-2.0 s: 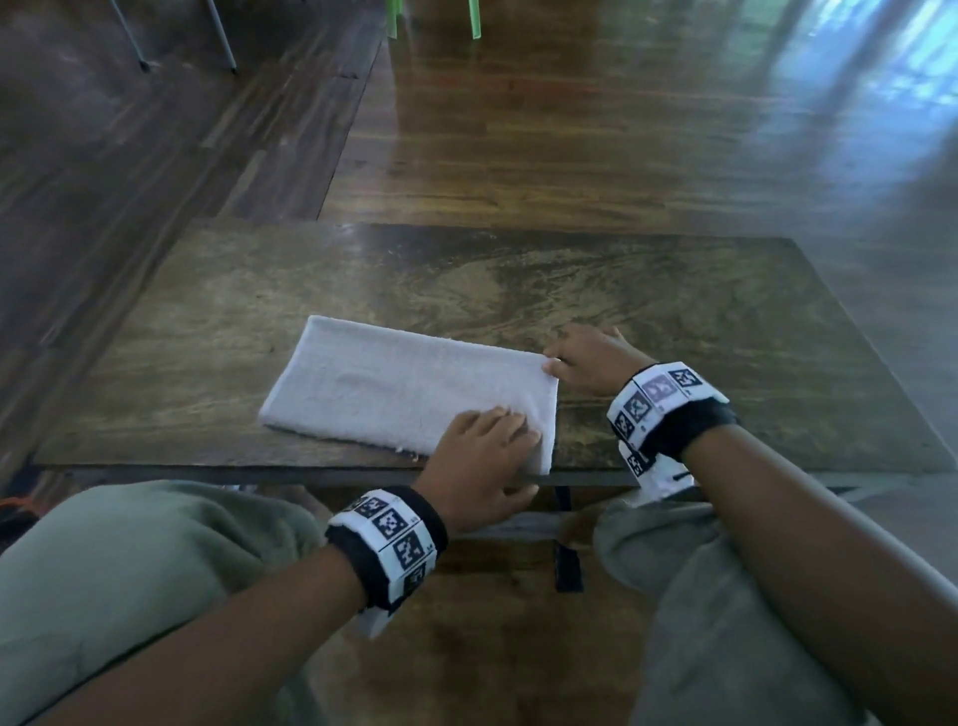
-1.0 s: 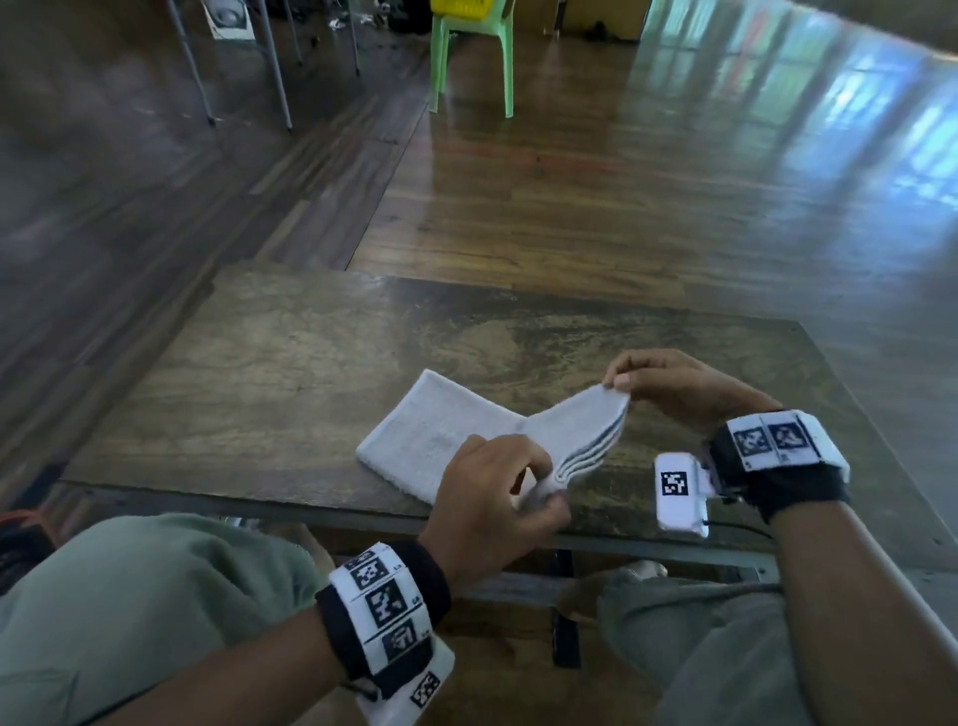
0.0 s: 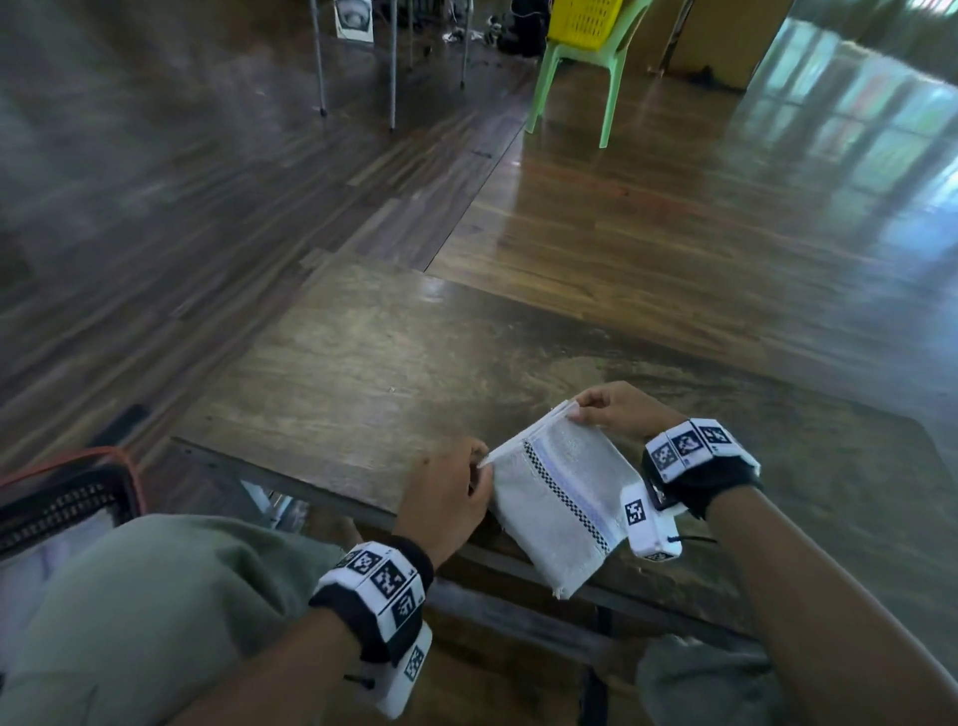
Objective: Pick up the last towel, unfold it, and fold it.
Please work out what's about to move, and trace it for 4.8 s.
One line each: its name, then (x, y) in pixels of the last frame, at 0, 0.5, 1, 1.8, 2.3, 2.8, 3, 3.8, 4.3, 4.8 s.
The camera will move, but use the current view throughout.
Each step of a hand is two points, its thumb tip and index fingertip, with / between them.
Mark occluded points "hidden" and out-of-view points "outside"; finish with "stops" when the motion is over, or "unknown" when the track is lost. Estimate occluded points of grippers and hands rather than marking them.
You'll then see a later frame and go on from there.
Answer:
white towel with checkered stripe: (564, 494) (555, 497) (539, 521) (541, 522) (542, 523) (543, 524) (544, 523) stops
left hand: (493, 463)/(491, 459) (482, 462)/(481, 463) (496, 431)/(497, 438) (509, 440)/(516, 443) (509, 440)/(515, 445) (515, 444)/(518, 445) (514, 444)/(519, 445) (507, 445)/(506, 447) (500, 437)/(502, 442) (539, 504)/(527, 454)
right hand: (566, 414)/(566, 419) (556, 420)/(546, 405) (600, 477)/(592, 464) (602, 476)/(604, 463) (598, 475)/(593, 464) (601, 476)/(598, 466) (604, 474)/(605, 464) (599, 468)/(605, 466) (599, 459)/(593, 460) (575, 493)/(595, 453)

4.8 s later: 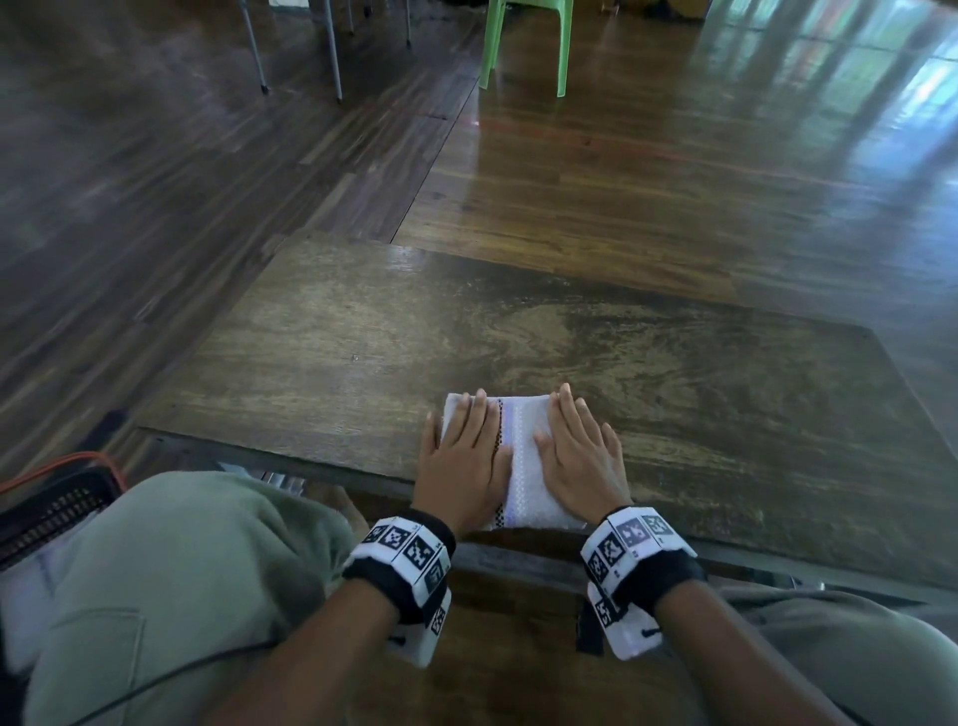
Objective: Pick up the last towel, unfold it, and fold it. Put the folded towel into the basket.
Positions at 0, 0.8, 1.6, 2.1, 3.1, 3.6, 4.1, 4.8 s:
white towel with checkered stripe: (519, 460) (511, 459) (520, 463) (569, 450) outside outside (26, 605) (59, 577)
left hand: (504, 444)/(491, 402) (471, 446)/(445, 430) (473, 430)/(463, 419) (491, 403)/(483, 372) outside outside outside (5, 603)/(2, 598)
right hand: (540, 431)/(557, 392) (560, 450)/(563, 474) (562, 460)/(559, 462) (656, 436)/(651, 425) outside outside (62, 575)/(64, 575) (90, 542)/(90, 548)

